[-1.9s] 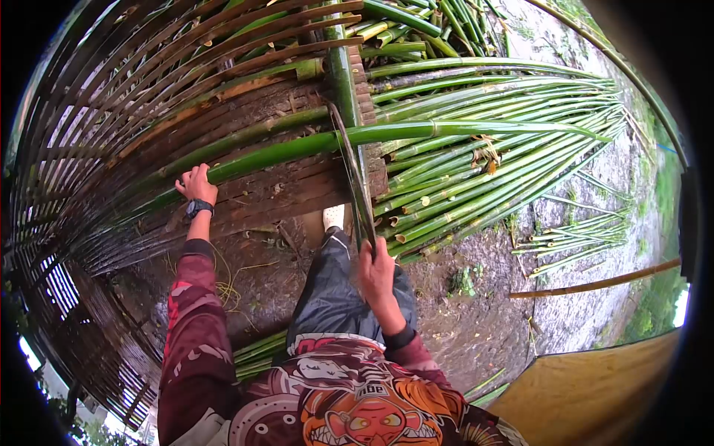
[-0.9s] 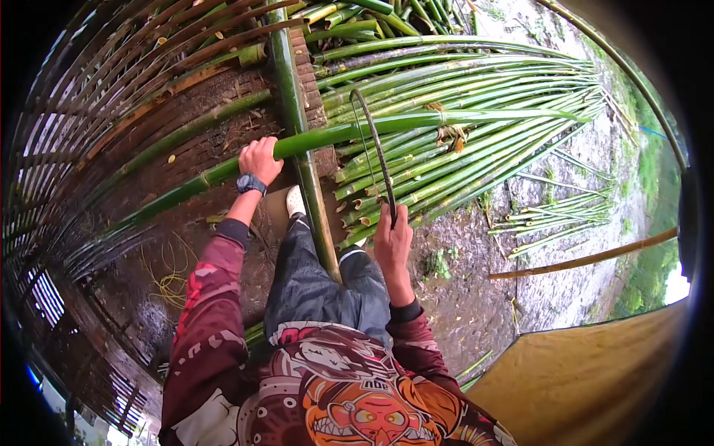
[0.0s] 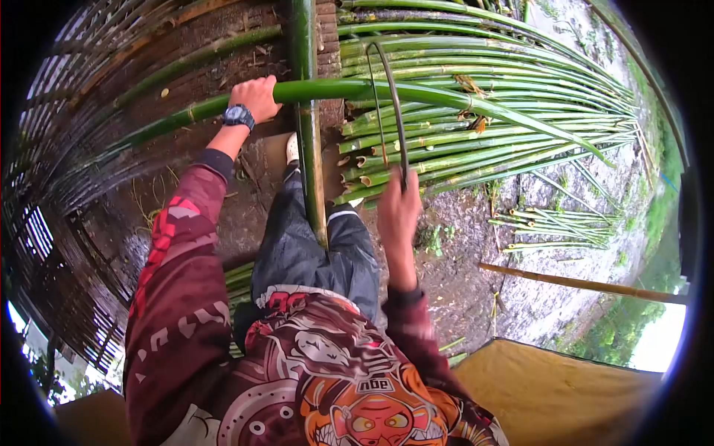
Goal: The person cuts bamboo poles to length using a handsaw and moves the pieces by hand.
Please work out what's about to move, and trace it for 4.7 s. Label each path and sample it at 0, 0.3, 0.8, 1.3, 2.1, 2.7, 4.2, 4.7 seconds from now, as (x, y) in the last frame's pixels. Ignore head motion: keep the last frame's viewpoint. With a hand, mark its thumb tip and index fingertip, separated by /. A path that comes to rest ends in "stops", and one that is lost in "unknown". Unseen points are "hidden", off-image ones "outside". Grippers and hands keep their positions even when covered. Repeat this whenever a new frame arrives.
metal bow saw: (389, 114) (377, 53) (383, 66) (387, 82) (369, 57) (374, 63) (364, 44) (367, 62)
long green bamboo pole: (218, 106) (215, 106) (214, 102) (213, 100) (206, 102) (208, 93) (203, 97) (201, 101)
left hand: (278, 97)/(270, 86) (277, 96)/(267, 86) (276, 98)/(275, 77) (276, 95)/(272, 79) (264, 88)/(267, 76) (270, 88)/(267, 74) (263, 86)/(267, 64) (266, 95)/(259, 78)
right hand: (393, 173)/(392, 173) (381, 90)/(383, 101) (384, 102)/(384, 114) (391, 139)/(392, 144) (370, 96)/(373, 109) (378, 111)/(380, 122) (369, 81)/(372, 93) (371, 111)/(372, 123)

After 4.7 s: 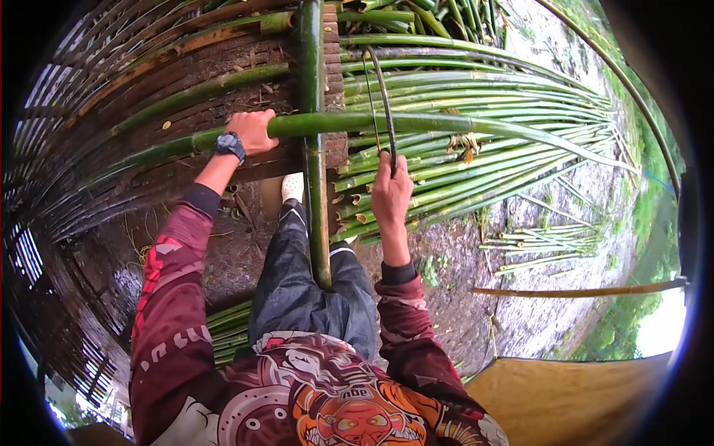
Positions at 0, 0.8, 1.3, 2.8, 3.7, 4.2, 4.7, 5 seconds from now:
metal bow saw: (382, 107) (397, 151) (375, 82) (392, 150) (377, 109) (387, 145) (386, 143) (423, 84)
long green bamboo pole: (210, 138) (210, 136) (210, 136) (210, 150) (210, 153) (207, 150) (210, 148) (201, 157)
left hand: (276, 135)/(269, 117) (274, 136)/(271, 116) (274, 126)/(268, 109) (276, 151)/(267, 133) (279, 150)/(268, 133) (276, 145)/(266, 132) (275, 140)/(265, 125) (278, 151)/(271, 130)
right hand: (386, 155)/(385, 166) (410, 221)/(404, 226) (383, 119)/(382, 133) (404, 211)/(398, 217) (383, 166)/(382, 174) (396, 210)/(396, 221) (398, 197)/(397, 204) (430, 183)/(423, 194)

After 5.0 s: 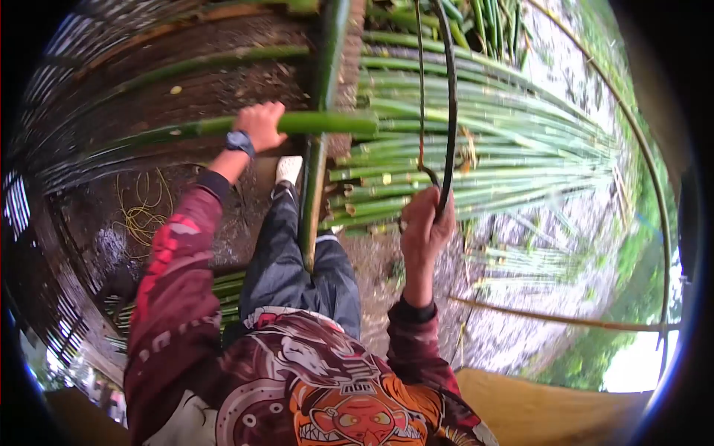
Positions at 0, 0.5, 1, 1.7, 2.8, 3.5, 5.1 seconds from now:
metal bow saw: (437, 95) (259, 51) (273, 51) stops
long green bamboo pole: (206, 127) (152, 143) (130, 171) (158, 387) hidden hidden hidden
green bamboo pole: hidden hidden hidden hidden hidden (453, 118) (147, 224)
left hand: (283, 133)/(280, 111) (213, 147)/(204, 160) (231, 154)/(232, 155) (165, 359)/(167, 349) (208, 312)/(200, 296) (200, 276)/(200, 274) (112, 332)/(117, 304)
right hand: (427, 190)/(419, 199) (290, 110)/(294, 84) (378, 186)/(382, 173) (207, 379)/(182, 363) (386, 241)/(389, 233) (388, 102)/(391, 113) (398, 212)/(377, 209)

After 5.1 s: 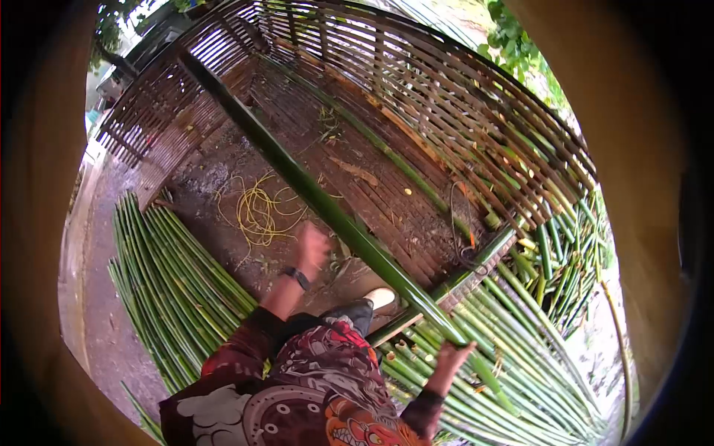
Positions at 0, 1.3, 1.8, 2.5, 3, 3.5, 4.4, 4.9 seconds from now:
metal bow saw: (464, 226) (464, 226) (464, 226) (488, 228) (481, 261) (478, 263) (467, 336) (468, 336)
green bamboo pole: (340, 223) (357, 167) (394, 185) (404, 183) (419, 189) (424, 196) (423, 247) (423, 244)
left hand: (322, 223)/(341, 224) (374, 195)/(371, 181) (414, 218)/(422, 217) (428, 209)/(430, 209) (428, 210)/(438, 204) (428, 209)/(438, 204) (430, 266)/(438, 262) (429, 266)/(438, 261)
right hand: (470, 345)/(459, 339) (418, 273)/(429, 271) (448, 253)/(464, 247) (492, 244)/(496, 238) (467, 284)/(470, 282) (465, 284)/(467, 282) (459, 353)/(458, 352) (462, 350)/(457, 350)

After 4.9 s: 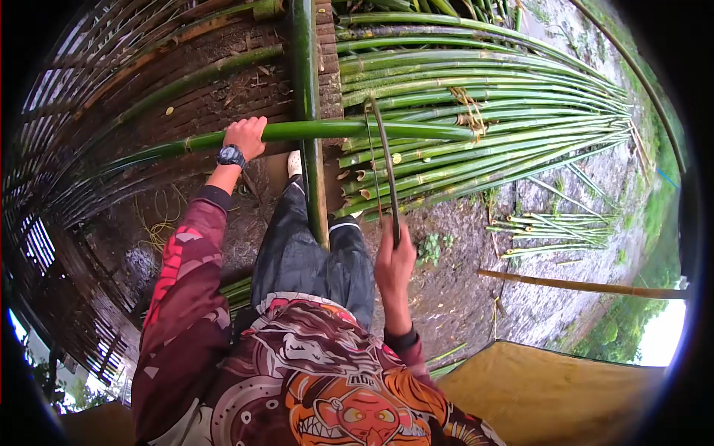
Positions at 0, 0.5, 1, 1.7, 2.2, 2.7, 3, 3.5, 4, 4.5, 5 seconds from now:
metal bow saw: (383, 167) (381, 149) (373, 103) (375, 128) (379, 165) (372, 96) (378, 163) (369, 114) (371, 138) (368, 96) (364, 86)
green bamboo pole: (225, 137) (225, 137) (218, 135) (227, 133) (226, 130) (222, 128) (224, 127) (223, 129) (222, 122) (217, 127) (215, 126)
left hand: (261, 137)/(261, 123) (262, 137)/(261, 124) (265, 135)/(261, 125) (265, 134)/(266, 114) (270, 122)/(264, 115) (271, 124)/(264, 111) (272, 125)/(264, 112) (275, 120)/(268, 107) (277, 116)/(267, 104) (274, 124)/(267, 113) (273, 119)/(268, 106)
right hand: (386, 212)/(383, 208) (382, 196)/(383, 187) (373, 160)/(372, 154) (373, 170)/(373, 165) (384, 214)/(381, 209) (373, 152)/(369, 148) (385, 219)/(383, 211) (373, 158)/(369, 159) (381, 188)/(379, 185) (371, 153)/(367, 150) (374, 123)/(375, 130)

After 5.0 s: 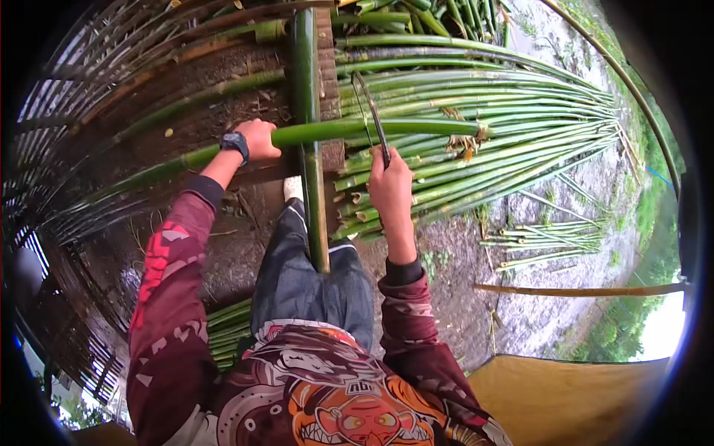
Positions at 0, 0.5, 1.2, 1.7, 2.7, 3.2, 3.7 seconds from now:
metal bow saw: (371, 118) (376, 118) (380, 110) (396, 162) (366, 46) (203, 104) (208, 128)
green bamboo pole: (218, 152) (218, 147) (220, 144) (217, 141) (190, 171) (153, 198) (140, 219)
left hand: (275, 146)/(269, 132) (273, 140)/(265, 128) (274, 139)/(267, 126) (271, 139)/(267, 127) (272, 156)/(269, 136) (218, 189)/(198, 180) (204, 205)/(207, 203)
right hand: (378, 153)/(378, 159) (377, 165)/(373, 163) (382, 153)/(380, 153) (397, 212)/(394, 205) (414, 133)/(410, 118) (281, 138)/(273, 115) (369, 196)/(371, 180)

